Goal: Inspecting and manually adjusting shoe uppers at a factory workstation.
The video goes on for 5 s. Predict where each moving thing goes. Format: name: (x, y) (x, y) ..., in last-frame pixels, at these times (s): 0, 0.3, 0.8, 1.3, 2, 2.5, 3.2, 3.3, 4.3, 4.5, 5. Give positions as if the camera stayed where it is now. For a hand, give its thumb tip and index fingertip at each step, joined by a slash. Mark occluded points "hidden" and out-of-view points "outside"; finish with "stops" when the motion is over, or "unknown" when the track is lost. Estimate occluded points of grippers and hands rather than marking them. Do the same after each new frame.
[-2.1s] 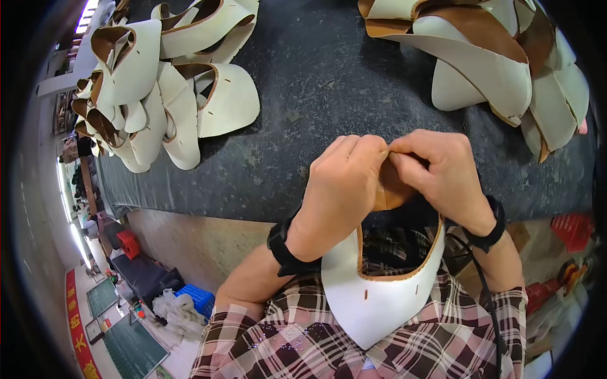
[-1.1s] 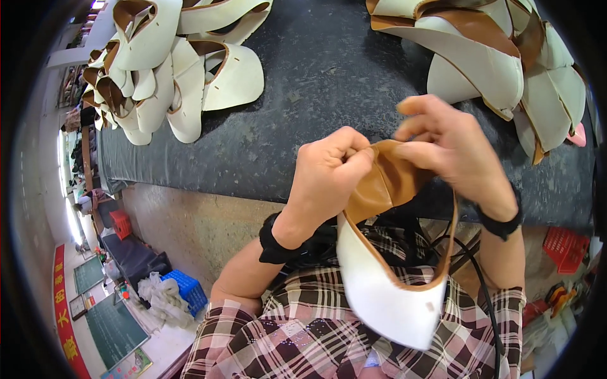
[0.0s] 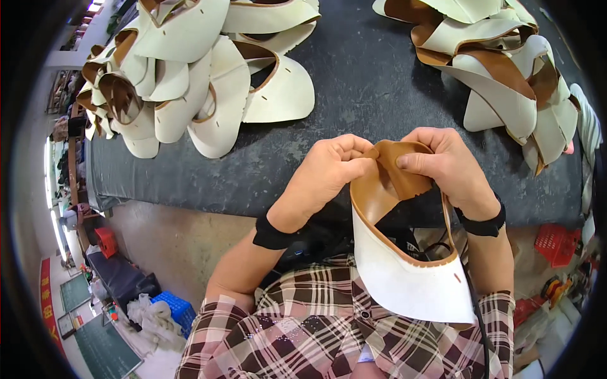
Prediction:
white shoe upper with tan lining: (406, 242) (396, 238) (370, 220) (401, 223) outside outside outside outside hidden hidden hidden
white shoe upper with tan lining: hidden hidden outside outside outside outside (403, 207) (401, 210) (415, 210) (414, 213) (400, 227)
left hand: (374, 162)/(378, 155) (361, 156)/(367, 150) (331, 120)/(326, 121) (356, 123)/(357, 120) (179, 50)/(193, 19) outside (427, 120)/(422, 80) (427, 123)/(426, 91) (406, 135)/(406, 128) (407, 143)/(409, 134) (400, 148)/(401, 142)
right hand: (402, 160)/(397, 158) (390, 151)/(387, 149) (367, 139)/(368, 130) (392, 148)/(389, 136) outside outside (447, 142)/(470, 107) (445, 138)/(463, 102) (429, 128)/(422, 129) (427, 136)/(420, 134) (416, 151)/(410, 145)

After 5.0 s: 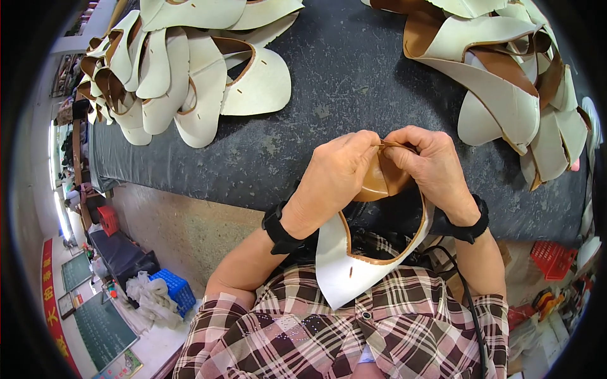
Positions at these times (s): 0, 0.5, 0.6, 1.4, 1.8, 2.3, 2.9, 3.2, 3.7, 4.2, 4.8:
white shoe upper with tan lining: (370, 227) (368, 230) (369, 230) (379, 250) (389, 254) (398, 261) (391, 252) (387, 255) (378, 242) (383, 237) (405, 241)
left hand: (372, 147)/(374, 140) (371, 146)/(371, 144) (371, 146)/(371, 144) (384, 166)/(386, 155) (392, 171)/(392, 165) (399, 183)/(400, 175) (384, 190)/(391, 185) (387, 190)/(390, 188) (374, 172)/(381, 169) (384, 169)/(391, 161) (407, 160)/(410, 153)
right hand: (391, 151)/(386, 144) (388, 153)/(380, 150) (388, 153)/(380, 151) (402, 166)/(399, 163) (411, 170)/(409, 170) (417, 176)/(417, 171) (414, 204)/(419, 180) (416, 205)/(409, 180) (403, 184)/(402, 176) (406, 172)/(404, 160) (425, 157)/(428, 153)

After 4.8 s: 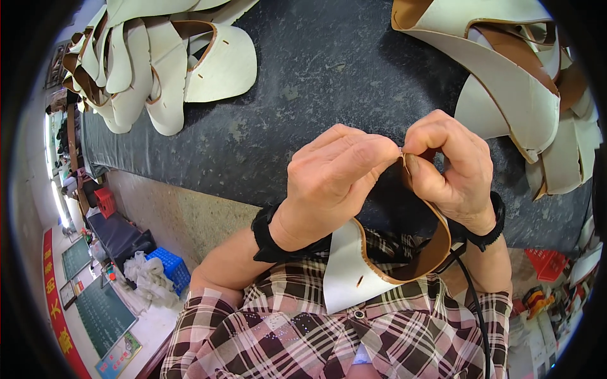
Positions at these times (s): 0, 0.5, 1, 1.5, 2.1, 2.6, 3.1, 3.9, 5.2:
white shoe upper with tan lining: (381, 246) (380, 243) (370, 247) (372, 254) (375, 265) (345, 258) (312, 256) (339, 273) (425, 293)
left hand: (386, 155)/(388, 148) (391, 154)/(390, 149) (387, 155)/(391, 140) (366, 164)/(366, 158) (357, 164)/(356, 161) (336, 146)/(341, 156) (326, 156)/(327, 170) (343, 171)/(343, 177) (377, 191)/(374, 194)
right hand: (410, 153)/(413, 149) (407, 170)/(410, 146) (408, 165)/(413, 156) (409, 179)/(412, 169) (387, 159)/(385, 153) (359, 156)/(357, 154) (345, 160)/(346, 159) (355, 179)/(358, 162) (403, 196)/(398, 174)

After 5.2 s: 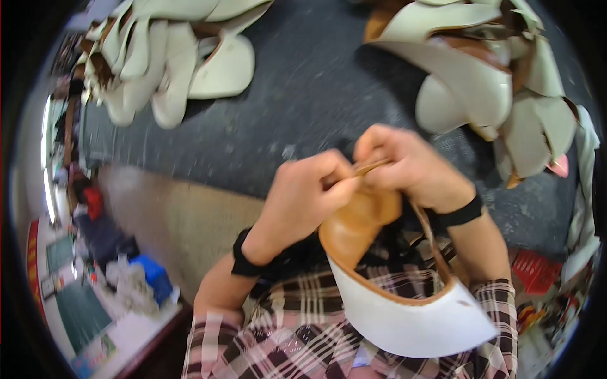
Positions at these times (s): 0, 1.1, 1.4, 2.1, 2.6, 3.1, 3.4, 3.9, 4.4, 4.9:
white shoe upper with tan lining: (394, 270) (241, 28) stops
white shoe upper with tan lining: hidden hidden hidden hidden (425, 20) (421, 10) (407, 17) (379, 60) (398, 83) (421, 212)
white shoe upper with tan lining: hidden hidden hidden hidden hidden (519, 5) (519, 5) (520, 51) (488, 85) (488, 85)
heap of white shoe uppers: (484, 81) (490, 28) (499, 25) (486, 35) (493, 64) (519, 88) stops
left hand: (344, 175)/(342, 179) (213, 22)/outside outside (508, 109)/(496, 69) (504, 111)/(496, 105) (429, 31)/(417, 19) (462, 54)/(457, 43) (399, 70)/(416, 49) (449, 103)/(452, 59) (425, 168)/(427, 127)
right hand: (367, 179)/(363, 161) (465, 105)/(455, 86) (498, 106)/(489, 89) outside (464, 18)/(456, 18) unknown

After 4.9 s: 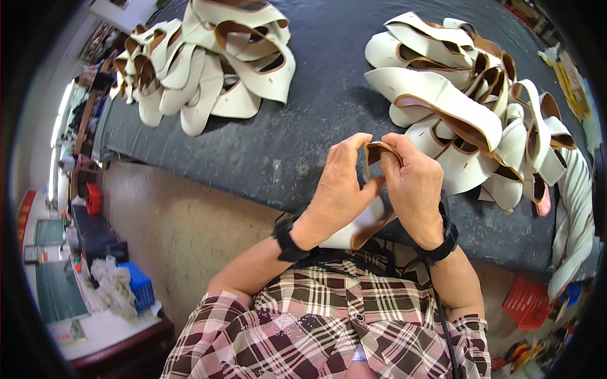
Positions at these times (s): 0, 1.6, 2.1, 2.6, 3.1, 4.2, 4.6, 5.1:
white shoe upper with tan lining: (368, 204) (332, 226) (330, 223) (333, 227) (334, 230) (337, 235) (304, 213) (298, 78)
left hand: (372, 172)/(367, 137) (337, 169)/(338, 165) (342, 168)/(341, 164) (345, 175)/(343, 168) (342, 186)/(345, 179) (334, 187)/(332, 185) (306, 154)/(302, 155) (245, 44)/(246, 21)
right hand: (386, 151)/(389, 143) (349, 176)/(346, 173) (350, 174)/(346, 172) (355, 177)/(353, 174) (359, 184)/(356, 182) (352, 190)/(347, 191) (324, 171)/(324, 157) (483, 146)/(499, 120)

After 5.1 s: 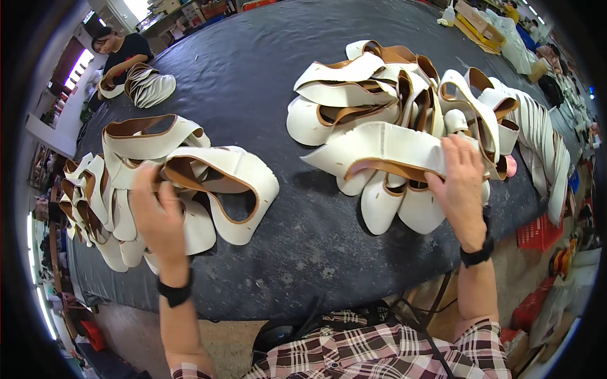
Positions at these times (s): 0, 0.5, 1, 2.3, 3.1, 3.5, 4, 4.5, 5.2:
white shoe upper with tan lining: (384, 153) (401, 189) (383, 278) (357, 301) (363, 302) (368, 302) (370, 299) (368, 296) (371, 305)
left hand: (170, 189)/(159, 165) (409, 199)/(414, 154) (345, 247)/(335, 223) (311, 263)/(314, 257) (323, 267)/(323, 259) (321, 264)/(318, 259) (324, 264)/(320, 259) (325, 262)/(327, 257) (337, 266)/(337, 270)
right hand: (436, 171)/(442, 140) (437, 193)/(467, 162) (368, 233)/(362, 209) (328, 262)/(326, 255) (334, 262)/(333, 255) (333, 258)/(337, 250) (335, 259)/(340, 255) (336, 257)/(344, 252) (350, 267)/(345, 256)

